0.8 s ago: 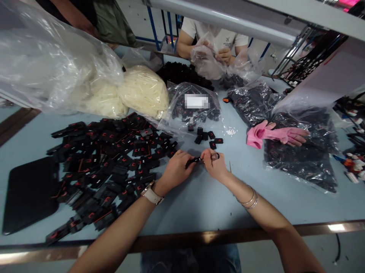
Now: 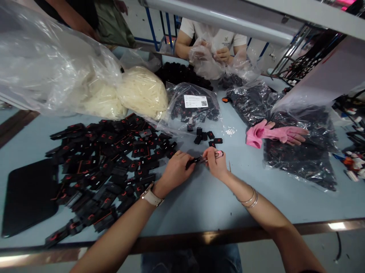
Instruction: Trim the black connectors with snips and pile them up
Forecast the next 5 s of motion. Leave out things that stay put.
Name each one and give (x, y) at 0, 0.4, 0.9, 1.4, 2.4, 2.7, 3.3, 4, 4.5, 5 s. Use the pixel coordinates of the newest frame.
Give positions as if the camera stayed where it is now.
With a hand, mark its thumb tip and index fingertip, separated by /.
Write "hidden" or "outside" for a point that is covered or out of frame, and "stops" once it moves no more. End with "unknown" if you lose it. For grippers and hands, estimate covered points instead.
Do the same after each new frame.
small metal snips: (213, 156) (216, 154) (221, 153) (206, 154) (196, 149) (194, 149) (202, 157) (201, 157) (200, 159) (194, 167)
black connector with red mark: (197, 140) (197, 140) (197, 140) (197, 140) (195, 139) (192, 141) (191, 161) (189, 158) stops
left hand: (193, 163)/(193, 163) (185, 153)/(180, 151) (172, 147)/(170, 145) (187, 155)/(187, 156) (182, 153)/(181, 149) (182, 154)/(182, 149) (193, 162)/(193, 159) (189, 160)/(191, 154) stops
right hand: (208, 147)/(203, 158) (217, 143)/(210, 154) (221, 143)/(215, 153) (204, 154)/(201, 153) (201, 149)/(198, 146) (200, 148)/(196, 147) (194, 160)/(196, 163) (197, 158)/(194, 157) (198, 161)/(193, 153) (194, 164)/(189, 158)

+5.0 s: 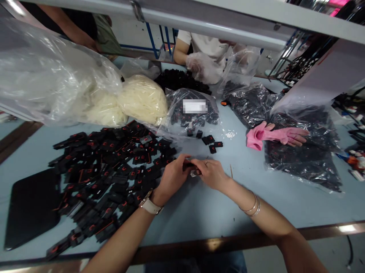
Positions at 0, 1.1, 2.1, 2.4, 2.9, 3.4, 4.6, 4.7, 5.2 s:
small metal snips: (195, 172) (232, 139) (202, 162) (202, 162) (197, 170) (212, 161) (207, 163) (205, 163) (210, 162)
left hand: (188, 166)/(191, 158) (191, 165)/(192, 165) (190, 166)/(191, 166) stops
right hand: (195, 169)/(189, 163) (232, 140)/(231, 140) (199, 164)/(193, 163) (198, 163)/(194, 162) (196, 168)/(192, 166) (213, 149)/(201, 159) (199, 156)/(199, 165) (198, 157)/(198, 166) (204, 154)/(200, 163)

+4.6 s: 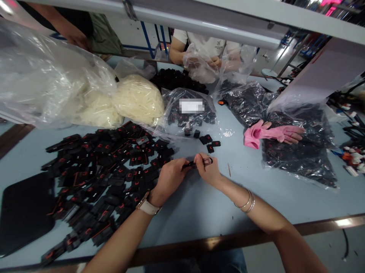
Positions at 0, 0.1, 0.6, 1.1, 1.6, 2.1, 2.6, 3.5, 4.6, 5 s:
small metal snips: (204, 162) (203, 162) (207, 161) (204, 162) (207, 162) (204, 161) (211, 157) (221, 143) (203, 159) (228, 135)
black connector with red mark: (210, 149) (210, 149) (210, 149) (210, 149) (210, 149) (210, 149) (210, 149) (210, 149) (193, 160) (194, 163)
left hand: (188, 166)/(187, 168) (188, 166)/(187, 167) (188, 167)/(187, 167) (187, 167)/(187, 168) (188, 167)/(187, 167) (188, 166)/(187, 168) (188, 166)/(190, 163) (176, 156)/(177, 150) (190, 166)/(192, 162) (189, 169)/(194, 164)
right hand: (196, 156)/(197, 165) (195, 156)/(196, 165) (202, 154)/(198, 163) (197, 155)/(196, 164) (200, 154)/(197, 162) (197, 155)/(196, 164) (207, 149)/(203, 159) (214, 142)/(217, 147) (199, 159)/(197, 160) (225, 138)/(225, 137)

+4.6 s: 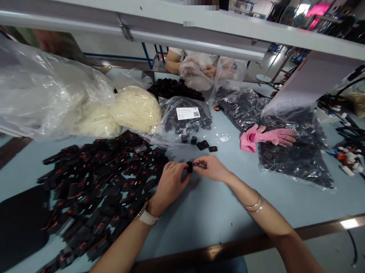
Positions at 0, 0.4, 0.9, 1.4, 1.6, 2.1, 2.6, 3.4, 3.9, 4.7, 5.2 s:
small metal snips: (201, 165) (225, 140) (222, 137) (217, 137) (218, 138) (207, 156) (198, 168) (199, 173) (201, 165) (195, 173) (201, 169)
right hand: (196, 165)/(195, 166) (222, 143)/(222, 142) (219, 138)/(220, 140) (217, 139)/(218, 140) (220, 139)/(219, 140) (201, 157)/(200, 159) (198, 168)/(190, 168) (197, 171)/(190, 168) (198, 166)/(191, 161) (195, 172)/(186, 163) (198, 170)/(188, 157)

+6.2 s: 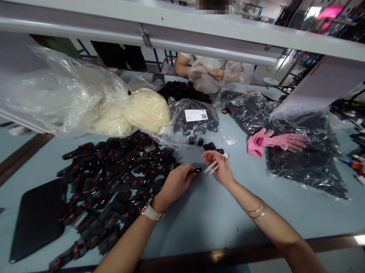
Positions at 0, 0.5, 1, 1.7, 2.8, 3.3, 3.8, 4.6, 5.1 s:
left hand: (193, 173)/(193, 173) (193, 173)/(194, 172) (193, 173)/(193, 173) (192, 173)/(193, 174) (193, 173)/(194, 173) (193, 173)/(194, 173) (193, 173)/(193, 173) (196, 175)/(200, 169) (192, 170)/(192, 166)
right hand: (215, 152)/(204, 156) (211, 155)/(209, 167) (209, 157)/(207, 167) (205, 161)/(203, 171) (207, 159)/(206, 169) (207, 158)/(206, 168) (208, 159)/(206, 168) (215, 154)/(215, 162) (215, 154)/(216, 163)

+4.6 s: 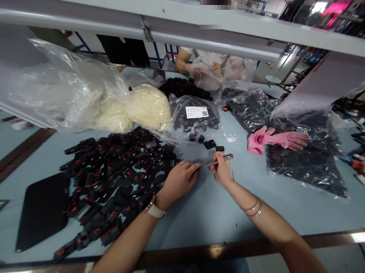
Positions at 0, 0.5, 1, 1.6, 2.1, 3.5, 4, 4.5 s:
small metal snips: (222, 159) (221, 159) (241, 143) (227, 154) (214, 168) (239, 140) (236, 141) (208, 164)
black connector with red mark: (220, 149) (220, 149) (220, 149) (217, 152) (198, 169) (197, 170) (198, 168) (193, 167)
left hand: (197, 172)/(200, 166) (192, 167)/(192, 163) (189, 163)/(189, 152) (193, 167)/(196, 159) (197, 171)/(197, 168) (197, 172)/(195, 172) (195, 170)/(196, 170) (196, 169)/(196, 169)
right hand: (216, 151)/(215, 160) (215, 152)/(216, 160) (238, 136)/(235, 136) (216, 157)/(221, 154) (203, 167)/(208, 164) (237, 140)/(235, 139) (231, 141)/(228, 140) (199, 166)/(197, 167)

